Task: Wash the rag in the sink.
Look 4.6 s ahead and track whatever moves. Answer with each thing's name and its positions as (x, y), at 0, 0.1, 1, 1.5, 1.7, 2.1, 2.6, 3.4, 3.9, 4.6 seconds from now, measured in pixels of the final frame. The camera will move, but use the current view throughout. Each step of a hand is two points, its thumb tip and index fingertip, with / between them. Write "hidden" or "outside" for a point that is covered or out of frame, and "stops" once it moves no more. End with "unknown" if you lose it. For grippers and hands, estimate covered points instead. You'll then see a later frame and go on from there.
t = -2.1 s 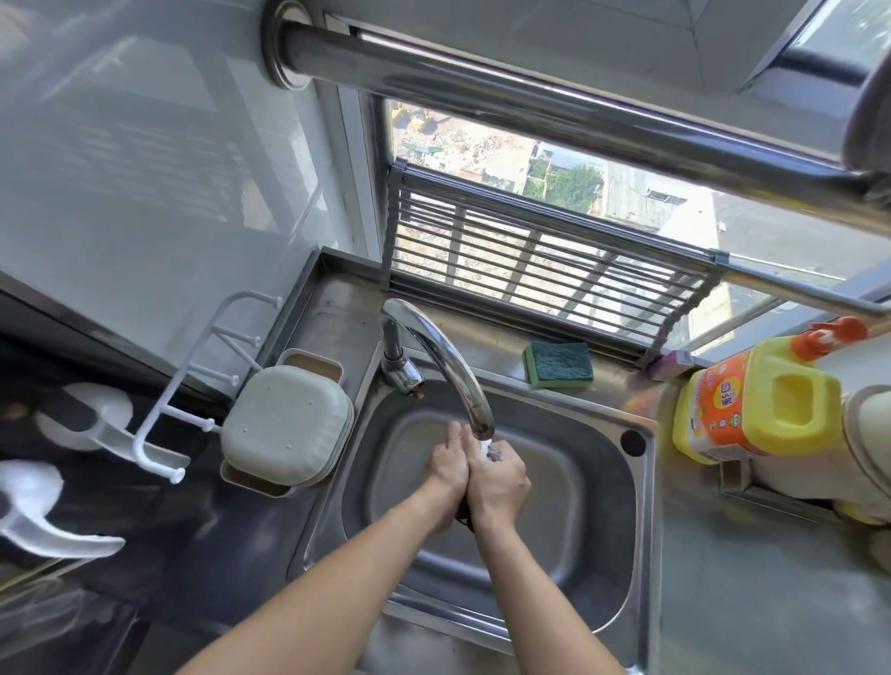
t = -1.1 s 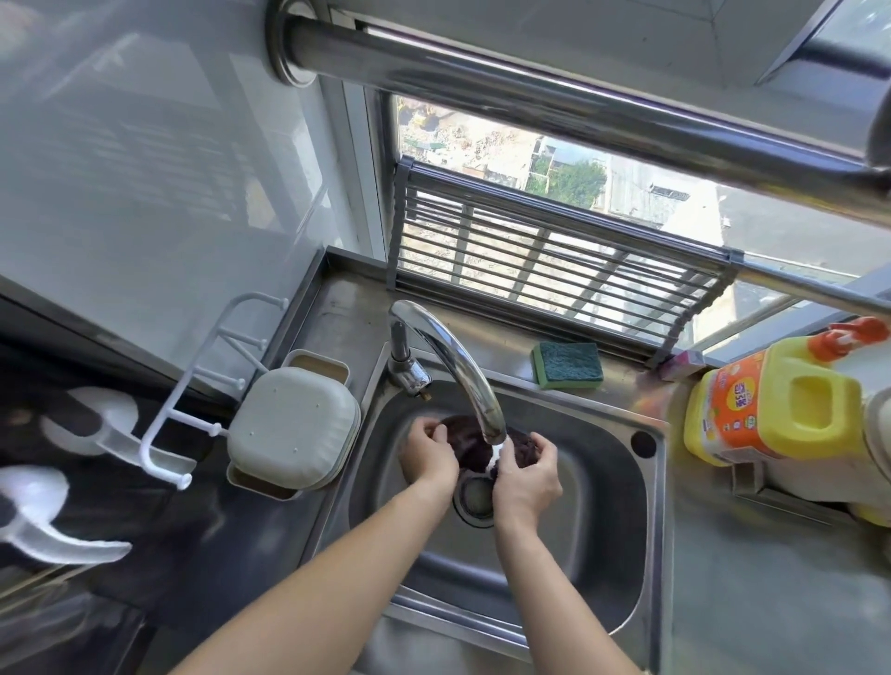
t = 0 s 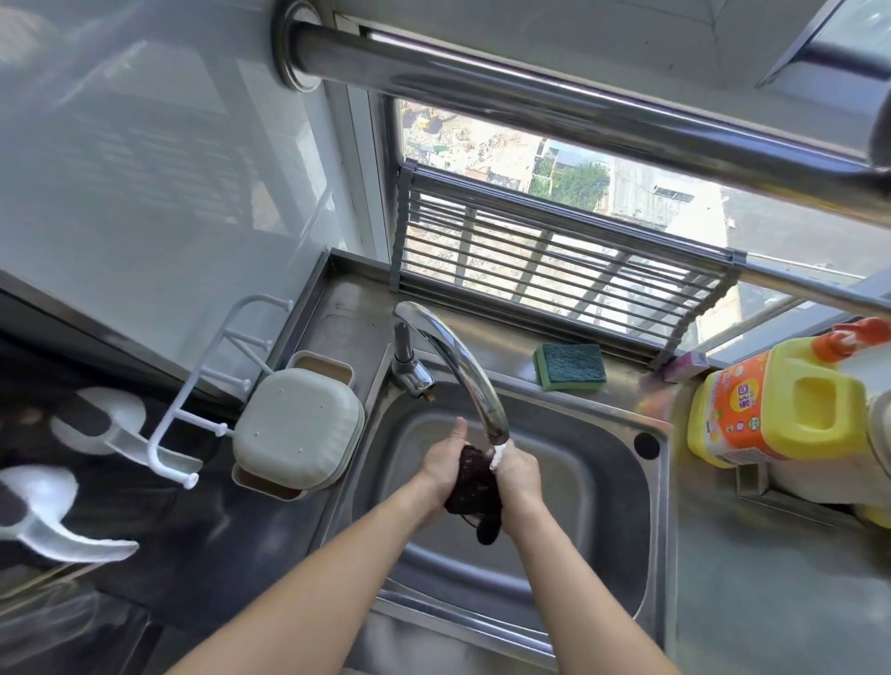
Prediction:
dark brown rag: (475, 490) (478, 482) (468, 480) (473, 472) (489, 469) (485, 466) (480, 462) (491, 473) stops
left hand: (470, 421)/(486, 457) (488, 443)/(485, 463) (471, 454)/(453, 441) (457, 429)/(472, 450) (480, 432)/(494, 450) (494, 440)/(495, 458) (479, 456)/(465, 444) (497, 446)/(499, 462) (442, 422)/(450, 447) (487, 431)/(498, 458)
right hand: (490, 440)/(480, 460) (499, 440)/(494, 449) (479, 468)/(497, 476) (483, 445)/(494, 440) (487, 436)/(487, 463) (496, 440)/(496, 471) (521, 465)/(521, 446) (495, 443)/(495, 473) (529, 445)/(520, 443) (487, 438)/(493, 471)

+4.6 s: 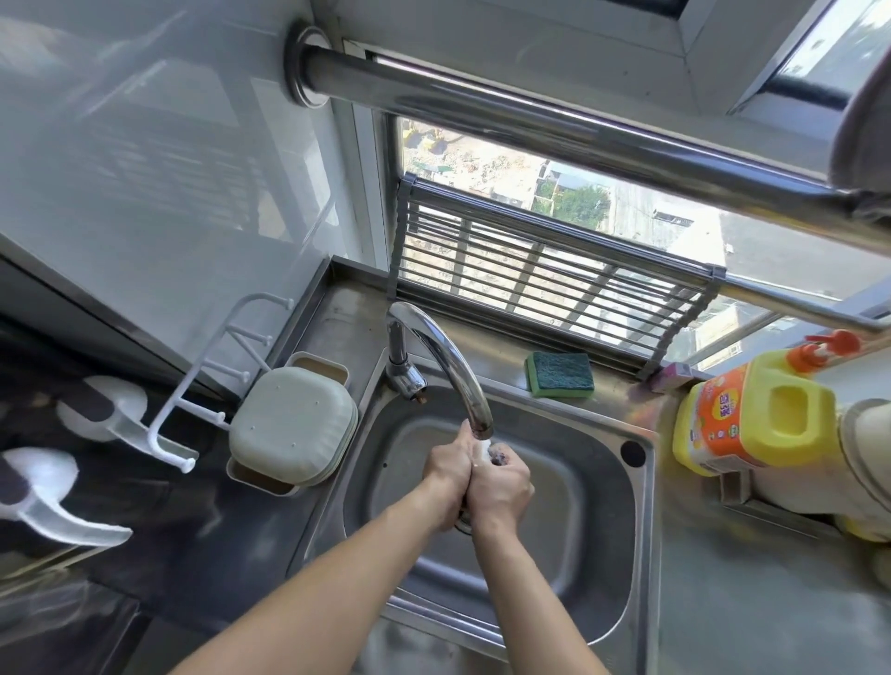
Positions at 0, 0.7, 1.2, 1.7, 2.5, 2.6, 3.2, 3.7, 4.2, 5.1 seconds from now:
dark brown rag: (480, 473) (482, 469) (485, 471) (483, 475) (477, 490) (476, 492) (463, 474) (473, 466) (470, 467) (475, 473)
left hand: (477, 433)/(487, 460) (451, 474)/(461, 455) (474, 432)/(486, 463) (464, 443)/(488, 459) (476, 438)/(489, 476) (469, 439)/(481, 470) (462, 443)/(485, 458) (429, 401)/(422, 413) (420, 377)/(431, 399) (420, 378)/(433, 402)
right hand: (477, 440)/(482, 472) (520, 445)/(513, 438) (486, 437)/(496, 472) (514, 448)/(492, 463) (489, 441)/(482, 477) (487, 441)/(474, 461) (470, 439)/(463, 441) (457, 450)/(469, 441) (457, 447)/(470, 443) (467, 444)/(477, 438)

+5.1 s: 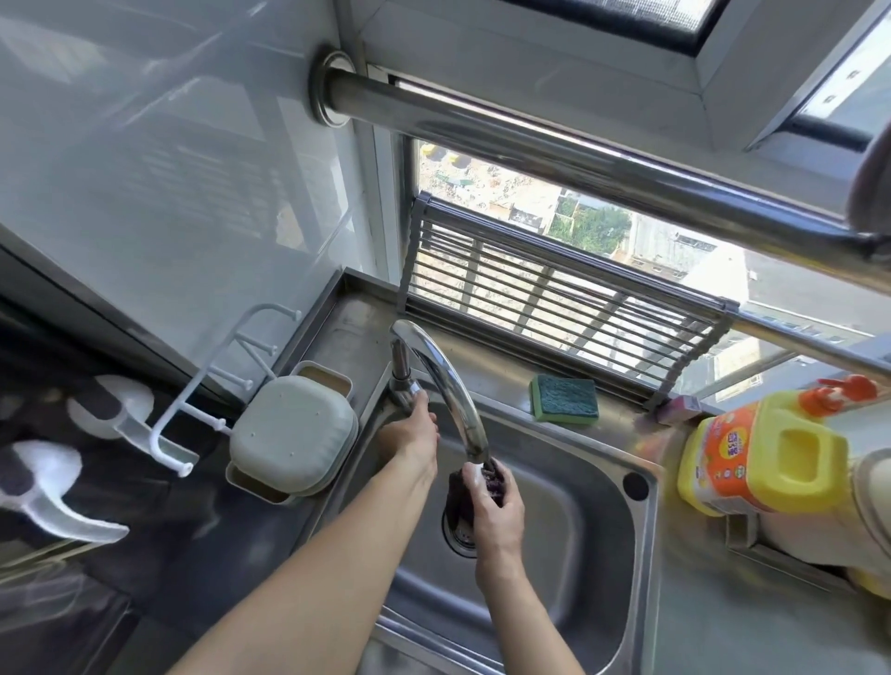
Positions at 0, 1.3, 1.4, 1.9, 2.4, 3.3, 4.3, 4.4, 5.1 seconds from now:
dark brown rag: (471, 495) (586, 482) (629, 466) (792, 365) (790, 388) (774, 393) (639, 483) (609, 501) (502, 515)
left hand: (422, 394)/(433, 420) (617, 469)/(596, 466) (651, 447)/(626, 446) (816, 383)/(803, 379) (789, 367)/(797, 392) (796, 370)/(790, 392) (622, 445)/(652, 483) (586, 466)/(610, 498) (491, 462)/(536, 488)
right hand: (464, 465)/(475, 459) (637, 464)/(649, 475) (687, 456)/(678, 465) (852, 396)/outside (819, 409)/(876, 379) (797, 423)/(842, 391) (629, 457)/(631, 475) (597, 476)/(605, 501) (501, 500)/(501, 472)

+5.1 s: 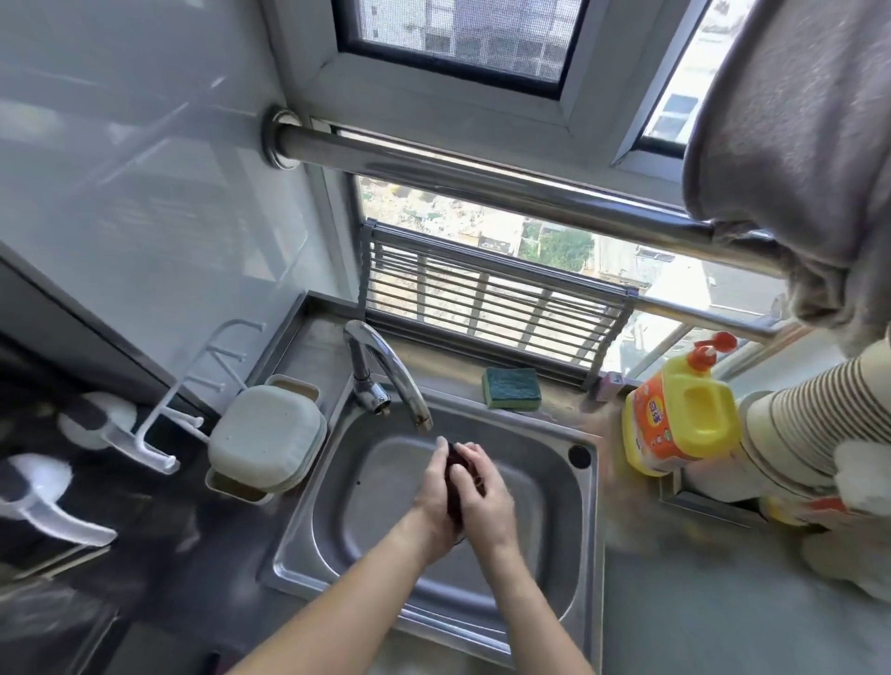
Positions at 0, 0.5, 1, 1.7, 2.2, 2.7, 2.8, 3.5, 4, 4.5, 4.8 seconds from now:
dark brown rag: (457, 484) (464, 503) (460, 492) (465, 485) (460, 516) (454, 476) (462, 476) (448, 477) (444, 502) (452, 474) (453, 471)
left hand: (445, 440)/(485, 459) (476, 457)/(503, 472) (457, 463)/(472, 479) (452, 453)/(481, 475) (464, 457)/(474, 485) (422, 443)/(472, 470) (429, 446)/(472, 471) (414, 443)/(464, 466) (423, 461)/(427, 487) (416, 441)/(473, 467) (432, 449)/(457, 470)
right hand: (453, 470)/(453, 448) (494, 448)/(474, 469) (476, 452)/(469, 460) (465, 456)/(461, 480) (490, 450)/(474, 470) (438, 454)/(442, 462) (458, 448)/(456, 470) (437, 457)/(440, 455) (474, 451)/(448, 475) (441, 451)/(449, 469) (453, 441)/(452, 468)

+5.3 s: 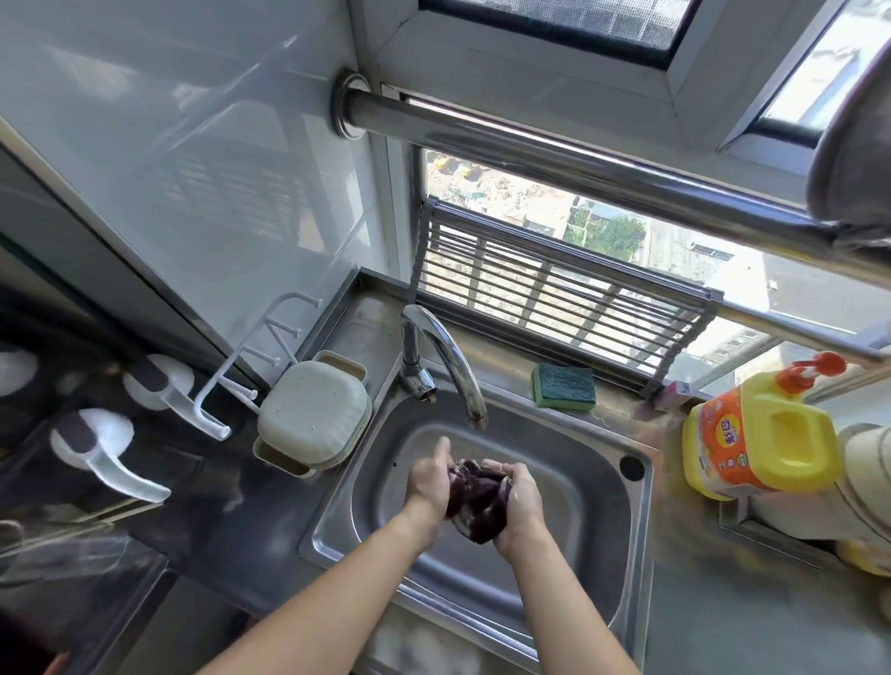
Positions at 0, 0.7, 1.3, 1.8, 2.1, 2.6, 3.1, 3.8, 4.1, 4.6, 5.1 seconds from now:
dark brown rag: (479, 498) (479, 492) (480, 486) (484, 497) (486, 504) (479, 496) (469, 485) (455, 465) (456, 468) (461, 513) (475, 466)
left hand: (447, 438)/(456, 465) (481, 444)/(507, 462) (436, 425)/(463, 453) (476, 437)/(507, 474) (481, 448)/(494, 479) (456, 428)/(494, 473) (435, 403)/(435, 422) (430, 403)/(421, 398) (431, 401)/(430, 404) (474, 444)/(502, 470) (464, 435)/(493, 449)
right hand: (502, 466)/(480, 467) (502, 437)/(501, 472) (498, 452)/(479, 455) (513, 434)/(498, 467) (500, 448)/(485, 468) (486, 445)/(492, 470) (505, 442)/(488, 464) (476, 431)/(468, 448) (473, 431)/(470, 432) (479, 448)/(467, 448) (468, 452)/(476, 431)

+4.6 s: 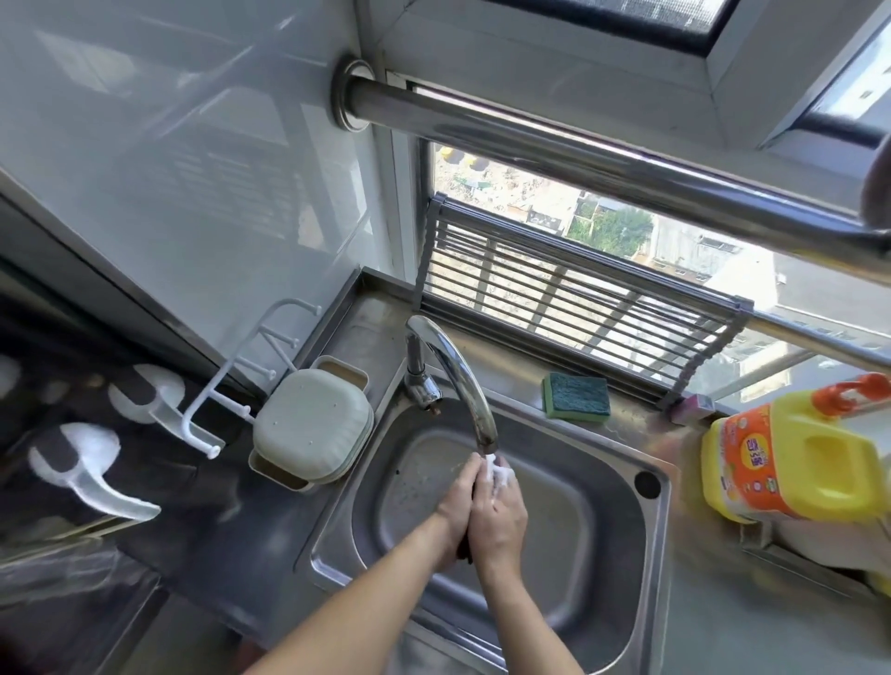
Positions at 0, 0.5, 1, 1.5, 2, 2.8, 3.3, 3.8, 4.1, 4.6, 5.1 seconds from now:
dark brown rag: (466, 533) (482, 483) (485, 510) (485, 489) (484, 493) (482, 500) (494, 478) (492, 499) (483, 481) (489, 476) (488, 505)
left hand: (481, 458)/(510, 486) (471, 448)/(501, 464) (487, 451)/(521, 473) (469, 463)/(481, 472) (466, 449)/(483, 460) (446, 452)/(450, 478) (482, 445)/(494, 462) (499, 449)/(489, 476) (459, 466)/(459, 456) (473, 448)/(490, 473) (501, 473)/(492, 483)
right hand: (487, 465)/(474, 464) (475, 469)/(484, 445) (497, 450)/(499, 472) (509, 455)/(493, 459) (472, 445)/(476, 441) (500, 462)/(491, 475) (494, 445)/(500, 472) (525, 460)/(502, 476) (519, 453)/(520, 457) (486, 453)/(494, 475) (518, 469)/(500, 478)

